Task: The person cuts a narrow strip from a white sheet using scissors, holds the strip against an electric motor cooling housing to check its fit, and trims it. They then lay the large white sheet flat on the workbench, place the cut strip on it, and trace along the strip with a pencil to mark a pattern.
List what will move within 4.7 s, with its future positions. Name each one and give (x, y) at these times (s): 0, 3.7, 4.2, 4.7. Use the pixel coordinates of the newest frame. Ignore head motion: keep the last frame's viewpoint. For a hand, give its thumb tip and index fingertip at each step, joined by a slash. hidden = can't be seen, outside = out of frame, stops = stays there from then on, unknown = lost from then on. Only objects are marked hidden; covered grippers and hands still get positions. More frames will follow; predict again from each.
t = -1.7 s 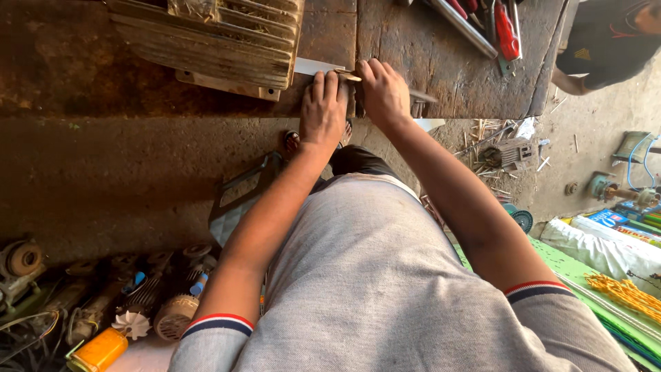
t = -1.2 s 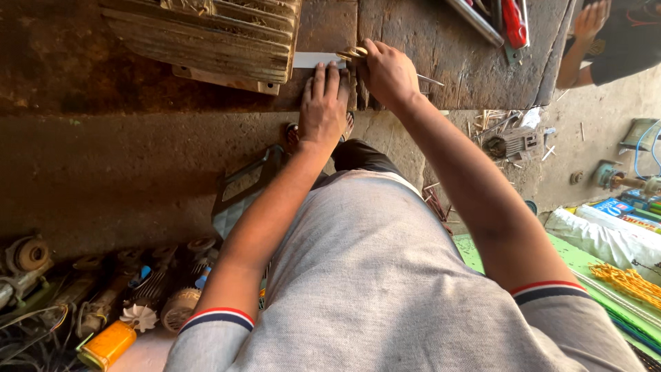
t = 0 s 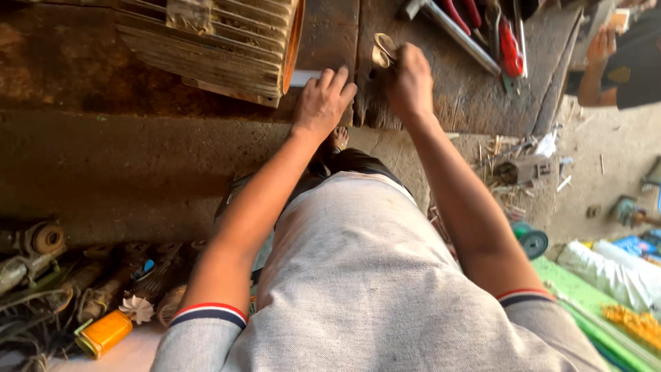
brass-handled scissors: (395, 60) (410, 67) stops
narrow white strip: (305, 77) (281, 53) hidden hidden
right hand: (384, 59)/(394, 47) (284, 64)/(286, 54) (282, 63)/(281, 47) (315, 73)/(308, 56)

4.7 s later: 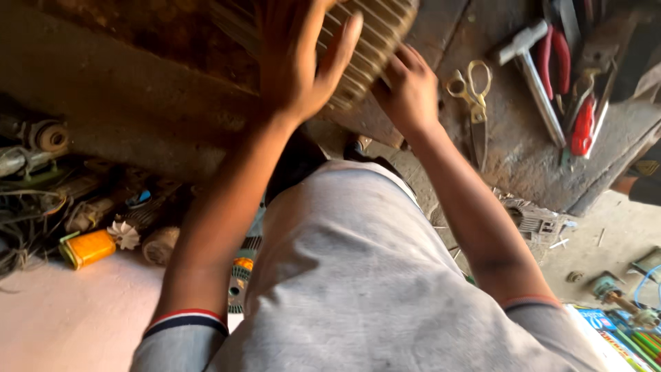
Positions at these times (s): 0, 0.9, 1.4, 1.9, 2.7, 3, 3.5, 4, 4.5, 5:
brass-handled scissors: (476, 109) (476, 109) (476, 109) (476, 109) (476, 109) (476, 109) (486, 104) (403, 119) (373, 127) (363, 123)
left hand: (335, 30)/(325, 1) (288, 4)/outside (301, 24)/(298, 19) (304, 30)/(303, 12) (287, 43)/(296, 10) (259, 16)/outside (241, 70)/(239, 58) (343, 130)/(357, 122) (342, 116)/(365, 93) (336, 94)/(356, 77)
right hand: (378, 78)/(378, 60) (499, 156)/(487, 129) (503, 159)/(495, 134) (500, 154)/(492, 132) (453, 132)/(466, 114) (431, 120)/(438, 106) (467, 116)/(477, 104) (402, 151)/(392, 143) (363, 152)/(357, 172) (352, 134)/(339, 158)

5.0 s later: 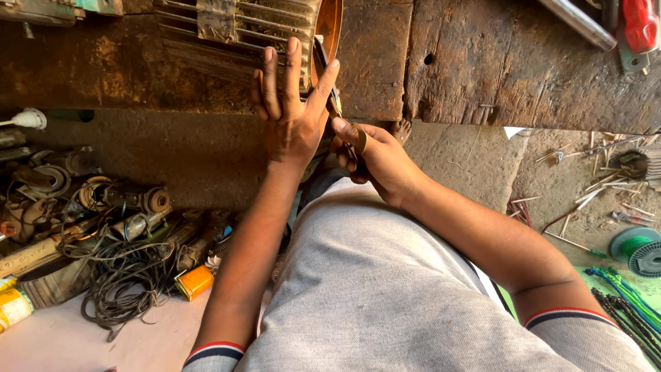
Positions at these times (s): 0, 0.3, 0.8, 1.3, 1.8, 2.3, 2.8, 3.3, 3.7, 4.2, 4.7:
brass-handled scissors: (336, 105) (334, 105) (332, 103) (333, 100) (334, 100) (335, 97) (461, 89) (486, 72) (486, 72) (486, 72) (486, 88)
narrow white strip: (319, 39) (319, 39) (319, 39) (319, 39) (319, 39) (319, 39) (319, 39) hidden hidden hidden (191, 19)
left hand: (326, 89)/(335, 66) (327, 88)/(335, 64) (324, 84)/(332, 63) (336, 82)/(334, 55) (337, 84)/(334, 57) (337, 74)/(333, 51) (266, 114)/(245, 100) (178, 11)/outside (194, 6)/(223, 5) (199, 17)/(202, 13) (112, 60)/(108, 55)
right hand: (340, 121)/(339, 148) (337, 122)/(338, 149) (334, 116)/(336, 144) (336, 112)/(338, 138) (336, 114)/(339, 139) (340, 109)/(342, 134) (456, 119)/(474, 126) (347, 70)/(342, 50) (347, 76)/(340, 60) (420, 79)/(422, 63) (478, 121)/(493, 116)

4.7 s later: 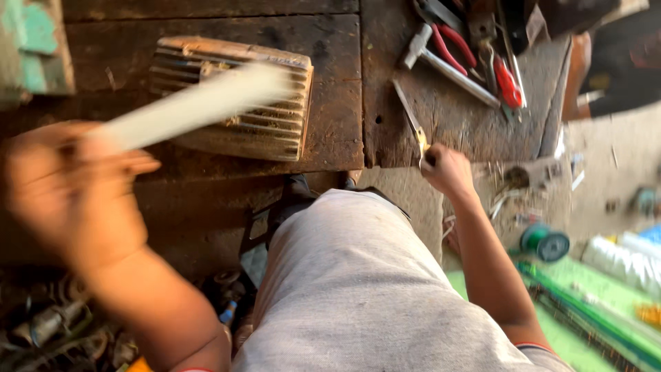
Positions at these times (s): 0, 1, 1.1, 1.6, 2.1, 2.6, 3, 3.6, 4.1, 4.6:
brass-handled scissors: (419, 135) (484, 153) (465, 173) (446, 186) (445, 178) (440, 126) (484, 177) stops
narrow white strip: (191, 106) (317, 119) (313, 116) (317, 119) (322, 116) (386, 188) (388, 158) (407, 153) (411, 147) (408, 156)
left hand: (96, 146)/(89, 142) (400, 124)/(396, 107) (401, 116)/(394, 99) (412, 112)/(404, 96) (415, 112)/(406, 98) (406, 159)/(415, 157) (405, 148)/(399, 129) (407, 160)/(411, 155) (412, 155)/(413, 151) (417, 169)/(410, 164)
right hand: (416, 161)/(426, 155) (433, 192)/(416, 170) (439, 220)/(408, 191) (406, 220)/(399, 203) (403, 200)/(403, 194) (427, 131)/(430, 122) (422, 144)/(420, 124) (418, 172)/(423, 164) (418, 160)/(425, 154) (418, 172)/(420, 161)

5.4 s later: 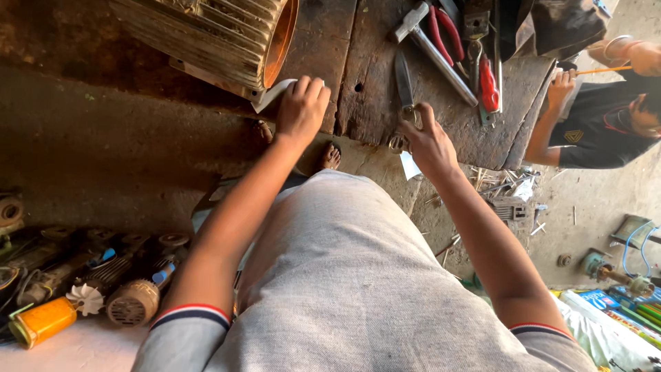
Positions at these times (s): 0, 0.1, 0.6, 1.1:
brass-handled scissors: (407, 106) (404, 102) (359, 99) (356, 80)
left hand: (323, 92)/(326, 85) (319, 106)/(325, 88) (325, 110)/(328, 101) (326, 113)/(331, 92)
right hand: (409, 136)/(397, 123) (398, 129)/(397, 117) (338, 96)/(341, 82) (328, 84)/(334, 73)

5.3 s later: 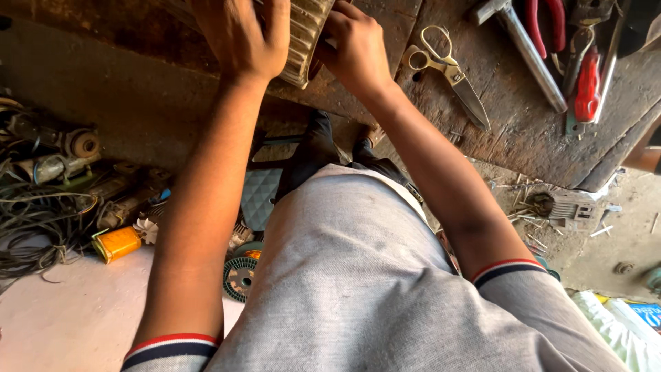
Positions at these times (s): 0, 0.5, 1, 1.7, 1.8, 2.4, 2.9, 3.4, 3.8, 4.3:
right hand: (316, 44)/(318, 25) (326, 51)/(327, 36) (353, 52)/(352, 40) (416, 98)/(417, 79) (419, 99)/(415, 83) (422, 107)/(422, 87) (411, 110)/(407, 102) (345, 73)/(336, 56) (366, 102)/(359, 84) (328, 69)/(322, 41)

